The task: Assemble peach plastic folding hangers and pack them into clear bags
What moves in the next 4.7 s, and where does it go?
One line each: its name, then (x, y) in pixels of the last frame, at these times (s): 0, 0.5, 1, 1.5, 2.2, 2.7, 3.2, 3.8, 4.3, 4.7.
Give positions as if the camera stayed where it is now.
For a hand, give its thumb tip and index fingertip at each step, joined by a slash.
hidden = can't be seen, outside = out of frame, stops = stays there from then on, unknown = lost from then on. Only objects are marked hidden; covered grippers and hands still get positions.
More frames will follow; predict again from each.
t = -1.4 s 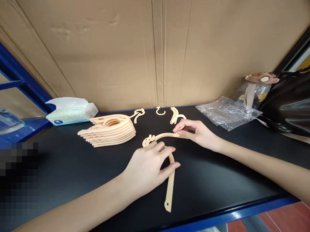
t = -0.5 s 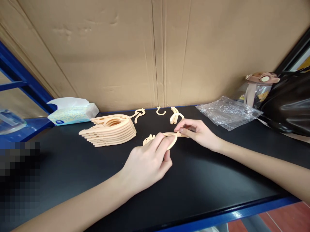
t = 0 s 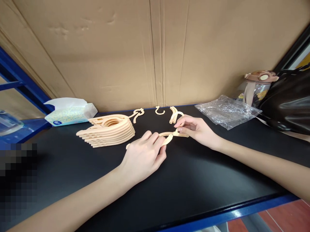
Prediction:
peach plastic hanger hook: (181, 117) (182, 118) (181, 124) (179, 122) (181, 117) (181, 118) (181, 120) (168, 130) (155, 119) (153, 122)
peach plastic hanger arm: (157, 146) (156, 145) (159, 143) (159, 144) (158, 144) (159, 145) (158, 145) (162, 167) (147, 161) (144, 161)
left hand: (162, 145)/(160, 146) (164, 145)/(162, 147) (165, 144)/(166, 141) (165, 145)/(168, 142) (165, 145)/(165, 142) (166, 146)/(166, 144) (165, 146)/(167, 143) (172, 151)/(168, 164) (163, 133)/(161, 136) (159, 134)/(159, 131)
right hand: (178, 129)/(176, 129) (178, 129)/(177, 129) (180, 130)/(176, 126) (180, 132)/(178, 134) (179, 131)/(179, 135) (179, 130)/(180, 135) (178, 132)/(179, 137) (175, 143)/(172, 141) (179, 136)/(171, 133) (181, 131)/(171, 130)

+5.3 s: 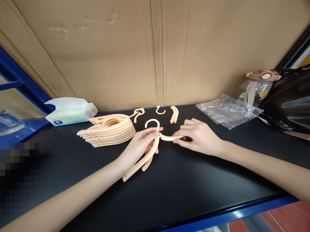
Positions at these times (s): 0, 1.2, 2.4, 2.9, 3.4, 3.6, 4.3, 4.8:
peach plastic hanger hook: (155, 122) (158, 124) (163, 123) (164, 124) (170, 129) (171, 131) (168, 132) (173, 125)
peach plastic hanger arm: (144, 160) (144, 162) (146, 163) (152, 159) (153, 157) (154, 159) (165, 159) (174, 153)
peach plastic hanger arm: (173, 138) (174, 140) (178, 144) (178, 145) (183, 145) (184, 145) (175, 133) (174, 121)
left hand: (162, 132)/(164, 130) (164, 136)/(164, 138) (166, 137)/(163, 142) (166, 141)/(163, 146) (170, 156)/(159, 156) (172, 158)/(159, 160) (172, 159)/(161, 160) (172, 158)/(167, 153)
right hand: (175, 140)/(174, 139) (174, 142)/(175, 140) (172, 148)/(191, 146) (173, 147)/(189, 145) (173, 153)/(186, 143) (179, 149)/(183, 136) (177, 154)/(173, 148) (181, 131)/(183, 136)

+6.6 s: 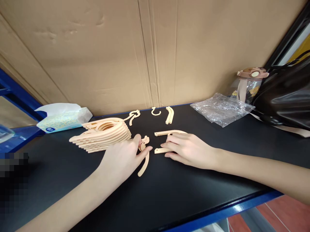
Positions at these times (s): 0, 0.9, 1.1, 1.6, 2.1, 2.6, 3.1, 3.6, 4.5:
peach plastic hanger hook: (170, 135) (170, 132) (169, 132) (168, 130) (168, 127) (165, 132) (167, 140) (168, 134) (168, 134)
peach plastic hanger arm: (169, 150) (169, 149) (169, 146) (167, 148) (167, 147) (165, 153) (165, 156) stops
peach plastic hanger arm: (173, 132) (173, 129) (172, 129) (170, 125) (170, 123) (169, 126) (170, 136) (170, 127) (170, 128)
small peach hanger clip: (145, 158) (145, 139) (149, 146) (151, 147) (152, 147) (151, 156) (153, 157) (150, 156) (150, 156)
left hand: (147, 146)/(137, 150) (144, 143)/(144, 146) (150, 147)/(147, 151) (153, 148)/(151, 156) (153, 147)/(150, 160) (157, 160)/(145, 164) (155, 161)/(145, 164) (157, 161)/(145, 163) (157, 163)/(144, 163)
right hand: (167, 154)/(164, 150) (170, 150)/(167, 151) (170, 148)/(167, 149) (166, 150)/(166, 149) (167, 151)/(166, 149) (165, 156)/(164, 154) (166, 158)/(163, 157) (167, 157)/(163, 155) (167, 158)/(162, 154)

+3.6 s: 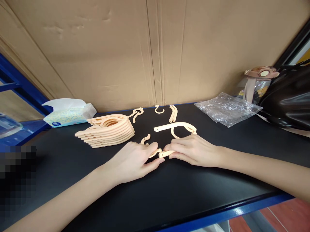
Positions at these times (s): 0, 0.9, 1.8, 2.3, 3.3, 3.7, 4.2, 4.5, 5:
peach plastic hanger hook: (173, 131) (172, 132) (172, 133) (171, 136) (171, 137) (171, 136) (167, 134) (169, 138) (167, 132)
peach plastic hanger arm: (171, 152) (171, 152) (171, 153) (170, 153) (170, 155) (170, 156) (171, 155) (176, 154) (179, 162)
peach plastic hanger arm: (175, 124) (174, 125) (175, 126) (174, 129) (173, 130) (173, 130) (169, 129) (166, 135) (168, 127)
small peach hanger clip: (155, 153) (154, 153) (157, 155) hidden hidden hidden hidden hidden (159, 174)
left hand: (161, 158)/(149, 160) (161, 160)/(148, 160) (161, 158)/(151, 161) (162, 157)/(152, 160) (163, 161)/(151, 160) (165, 165)/(154, 164) (164, 162)/(156, 166) (164, 163)/(155, 168) (154, 178)/(155, 178)
right hand: (172, 155)/(167, 153) (171, 155)/(166, 152) (171, 158)/(165, 152) (171, 156)/(168, 155) (170, 157)/(168, 157) (171, 158)/(168, 156) (172, 160)/(168, 151) (173, 139)/(172, 139) (174, 133)/(171, 135)

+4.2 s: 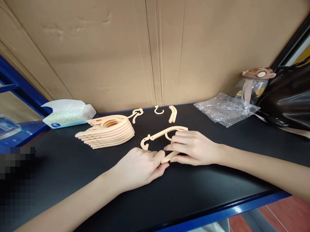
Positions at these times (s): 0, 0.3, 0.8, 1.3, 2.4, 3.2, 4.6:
peach plastic hanger hook: (167, 135) (169, 139) (167, 132) (169, 127) (169, 129) (170, 139) (164, 148)
peach plastic hanger arm: (171, 155) (176, 154) (179, 162) (176, 157) (178, 159) (172, 148) (158, 141)
peach plastic hanger arm: (169, 130) (167, 135) (168, 127) (171, 123) (170, 125) (169, 134) (165, 163)
small peach hanger clip: hidden hidden (159, 174) (169, 151) (169, 158) (165, 143) (165, 143)
small peach hanger clip: (144, 142) (144, 142) (144, 142) (144, 142) (144, 142) hidden (165, 137)
left hand: (165, 162)/(157, 166) (165, 163)/(156, 168) (155, 177)/(156, 178) (162, 152)/(163, 140) (165, 171)/(163, 162) (158, 147)/(158, 143) (163, 155)/(167, 147)
right hand: (172, 160)/(168, 151) (173, 139)/(172, 139) (174, 133)/(171, 135) (176, 127)/(172, 130) (174, 131)/(171, 134) (172, 136)/(174, 140) (174, 151)/(170, 149)

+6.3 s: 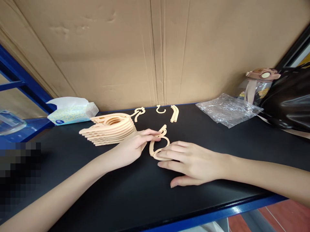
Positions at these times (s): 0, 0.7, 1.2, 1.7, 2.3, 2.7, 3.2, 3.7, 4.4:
peach plastic hanger hook: (168, 142) (167, 142) (166, 141) (161, 142) (157, 143) (157, 142) hidden hidden hidden
peach plastic hanger arm: (155, 138) (155, 137) (154, 136) (154, 132) (157, 133) (158, 133) (160, 133) (159, 130) (159, 131)
peach plastic hanger arm: (170, 157) (176, 151) (175, 153) (164, 150) (159, 149) (161, 149) (163, 147) (163, 143) (163, 144)
small peach hanger clip: (167, 141) (167, 141) (155, 173) (173, 162) (174, 141) (175, 131) (174, 133) (175, 137) (179, 137)
left hand: (145, 141)/(163, 140) (151, 144)/(162, 140) (156, 144)/(162, 138) (145, 142)/(160, 138) (141, 141)/(156, 144) (152, 140)/(156, 143) (164, 149)/(160, 153) (162, 146)/(159, 150) (163, 147)/(166, 149)
right hand: (171, 190)/(160, 167) (173, 194)/(154, 178) (173, 212)/(154, 190) (172, 169)/(181, 161) (176, 143)/(178, 147) (177, 132)/(178, 135) (176, 133)/(176, 139) (176, 138)/(182, 144) (171, 143)/(185, 143)

